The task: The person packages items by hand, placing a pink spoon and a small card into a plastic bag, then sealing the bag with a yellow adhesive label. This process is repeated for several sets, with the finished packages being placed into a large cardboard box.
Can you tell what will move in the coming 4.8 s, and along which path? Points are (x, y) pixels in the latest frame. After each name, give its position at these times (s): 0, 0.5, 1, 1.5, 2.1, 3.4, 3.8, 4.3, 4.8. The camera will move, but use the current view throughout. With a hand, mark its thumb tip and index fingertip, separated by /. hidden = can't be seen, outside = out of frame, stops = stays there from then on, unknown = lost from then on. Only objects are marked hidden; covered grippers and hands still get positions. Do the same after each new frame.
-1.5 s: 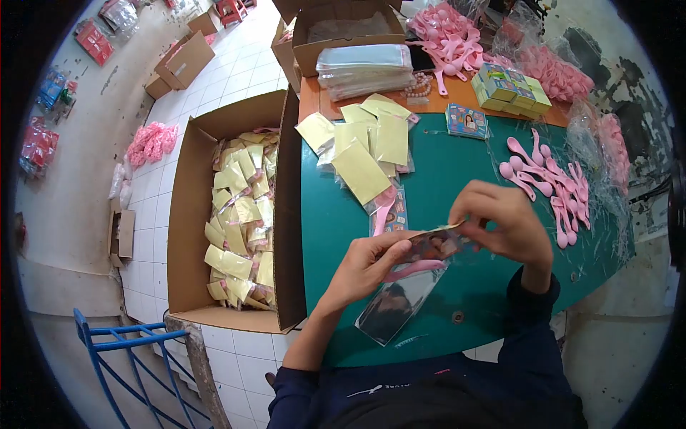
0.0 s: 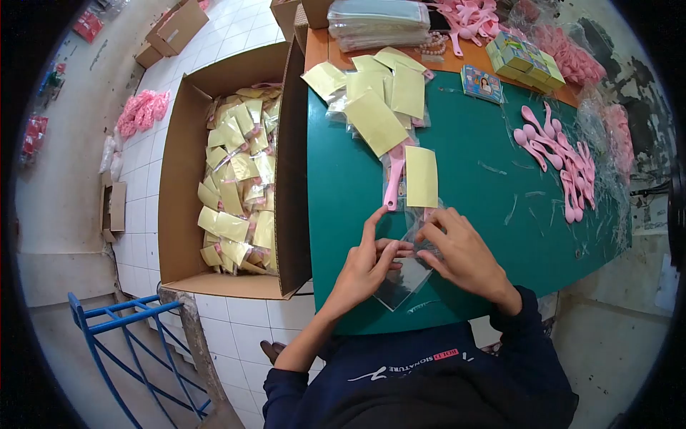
bagged pink spoon with yellow card: (421, 193) (430, 205) (430, 212) (446, 219) (446, 218) (440, 210) (442, 151) stops
empty clear plastic bag: (405, 279) (405, 279) (405, 279) (405, 279) (405, 279) (405, 279) (433, 240) (432, 248) (443, 254)
thin clear backing strip: (423, 306) (423, 306) (423, 306) (423, 306) (423, 306) (423, 306) (423, 306) (455, 294) hidden
left hand: (395, 242)/(383, 208) (412, 247)/(400, 207) (410, 248)/(413, 227) (418, 263)/(430, 254) (426, 271)/(422, 262) (423, 247)/(416, 210) (420, 284)/(422, 267) (410, 270)/(419, 240) (440, 245)/(444, 223)
right hand: (423, 257)/(423, 239) (422, 276)/(425, 266) (573, 173)/(575, 176) (458, 262)/(462, 250) (459, 257)/(458, 256) (466, 250)/(467, 224) (517, 286)/(522, 272) (480, 290)/(475, 287) (565, 155)/(567, 146)

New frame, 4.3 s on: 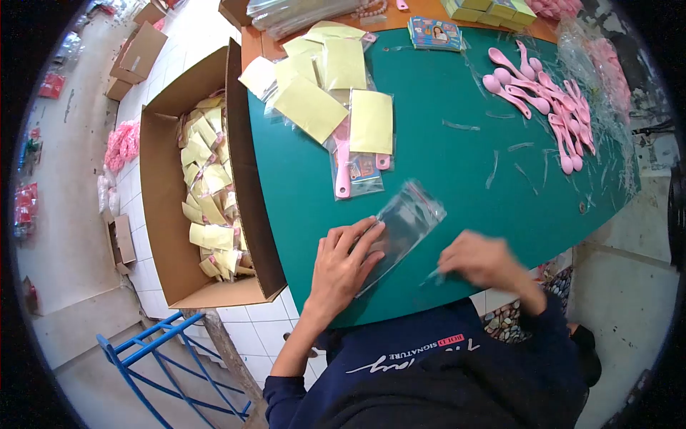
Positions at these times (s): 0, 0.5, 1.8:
pink plastic spoon: hidden (562, 115) (472, 227)
left hand: (378, 257)/(380, 225) (406, 226)/(406, 202) (414, 224)/(412, 212)
right hand: (462, 271)/(452, 269) (549, 97)/(549, 86) (502, 197)/(499, 192)

